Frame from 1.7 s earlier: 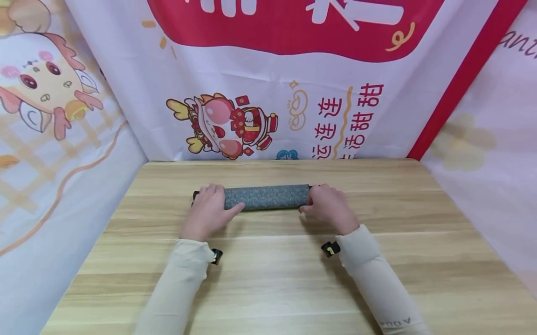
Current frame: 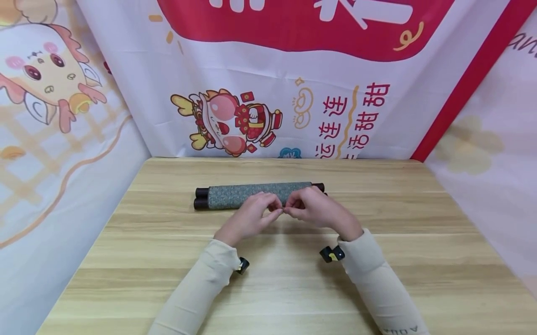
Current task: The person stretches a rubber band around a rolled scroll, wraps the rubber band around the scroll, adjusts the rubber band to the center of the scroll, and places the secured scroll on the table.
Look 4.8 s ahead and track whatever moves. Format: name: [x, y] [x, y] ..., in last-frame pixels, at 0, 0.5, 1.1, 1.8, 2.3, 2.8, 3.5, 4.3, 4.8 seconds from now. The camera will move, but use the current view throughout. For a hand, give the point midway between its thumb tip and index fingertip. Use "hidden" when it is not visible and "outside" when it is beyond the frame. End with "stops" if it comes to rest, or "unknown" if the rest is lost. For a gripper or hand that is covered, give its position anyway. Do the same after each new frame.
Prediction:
left hand: [279, 210] [270, 204] [272, 206] [275, 207] [268, 203] [252, 196] [268, 204] [279, 214] [272, 212]
right hand: [282, 213] [288, 207] [290, 203] [278, 212] [285, 208] [302, 207] [291, 205] [282, 212] [287, 212]

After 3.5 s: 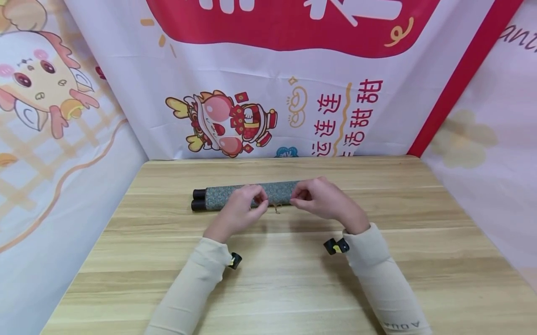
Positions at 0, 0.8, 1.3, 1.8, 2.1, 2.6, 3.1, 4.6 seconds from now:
thin tan rubber band: [278, 207] [283, 214] [281, 212] [276, 202] [276, 222] [275, 227] [276, 215] [278, 198]
left hand: [264, 203] [275, 213] [269, 211] [239, 205] [263, 216] [274, 216] [272, 212] [251, 197]
right hand: [287, 203] [279, 211] [284, 210] [301, 204] [285, 212] [280, 215] [276, 213] [297, 194]

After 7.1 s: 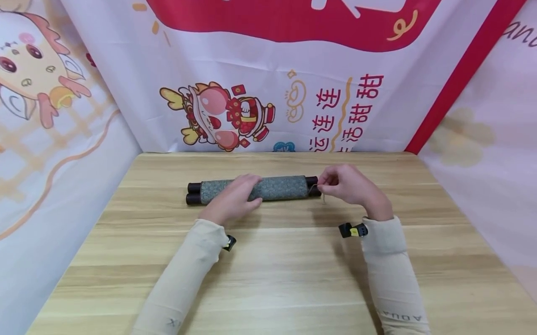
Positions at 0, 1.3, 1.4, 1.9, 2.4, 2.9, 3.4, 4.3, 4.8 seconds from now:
rolled green scroll with dark ends: [253, 190] [253, 189] [253, 188] [253, 187] [250, 190] [237, 197] [227, 210] [231, 217] [235, 217]
thin tan rubber band: [316, 191] [319, 194] [319, 194] [317, 196] [320, 195] [319, 196] [317, 196] [310, 200] [304, 199]
left hand: [260, 189] [280, 190] [280, 192] [277, 191] [275, 185] [268, 190] [258, 205] [263, 214] [266, 214]
right hand: [315, 188] [318, 190] [318, 190] [317, 191] [318, 190] [318, 191] [316, 191] [308, 195] [303, 198]

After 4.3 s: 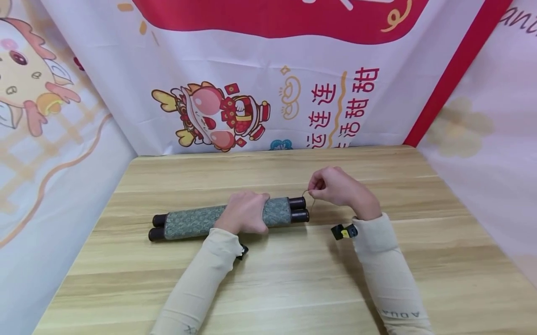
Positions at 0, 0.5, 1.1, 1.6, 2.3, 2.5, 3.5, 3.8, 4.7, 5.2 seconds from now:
rolled green scroll with dark ends: [229, 219] [232, 218] [223, 212] [219, 212] [222, 215] [225, 215] [243, 223] [245, 223] [244, 224] [228, 216]
thin tan rubber band: [308, 198] [302, 198] [303, 200] [299, 200] [296, 198] [292, 194] [303, 198] [307, 202] [297, 205] [290, 207]
left hand: [262, 214] [265, 214] [257, 201] [254, 198] [257, 201] [259, 203] [275, 217] [277, 220] [277, 217] [262, 204]
right hand: [306, 194] [301, 196] [300, 199] [296, 202] [294, 200] [295, 197] [300, 193] [306, 196] [295, 204] [288, 209]

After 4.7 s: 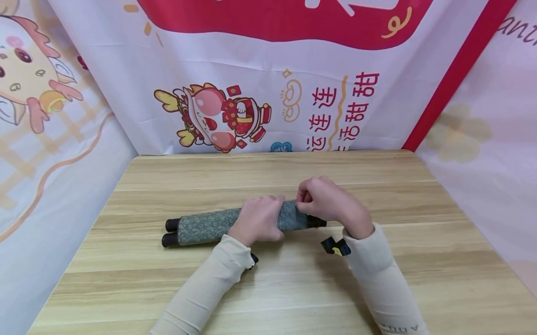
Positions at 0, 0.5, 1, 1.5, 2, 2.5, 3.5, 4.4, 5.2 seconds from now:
rolled green scroll with dark ends: [243, 224] [228, 216] [227, 217] [233, 220] [225, 218] [194, 210] [210, 199] [197, 216] [230, 209]
thin tan rubber band: [297, 207] [289, 208] [283, 208] [283, 201] [275, 200] [252, 189] [262, 186] [253, 179] [271, 199]
left hand: [277, 219] [262, 205] [261, 205] [267, 211] [259, 205] [227, 180] [241, 174] [228, 170] [262, 188]
right hand: [295, 206] [288, 210] [280, 209] [281, 199] [271, 198] [258, 225] [262, 216] [258, 216] [283, 176]

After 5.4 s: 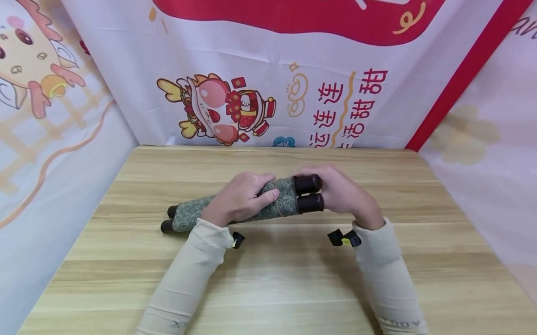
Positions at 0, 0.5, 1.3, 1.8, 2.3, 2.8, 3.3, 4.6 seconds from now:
rolled green scroll with dark ends: [237, 206] [231, 198] [240, 197] [243, 196] stops
thin tan rubber band: [278, 201] [275, 187] [279, 186] [279, 186] [277, 185] [274, 185] [271, 185] hidden
left hand: [273, 188] [264, 182] [282, 189] stops
right hand: [288, 187] [292, 163] [294, 170] [299, 166] [301, 163] stops

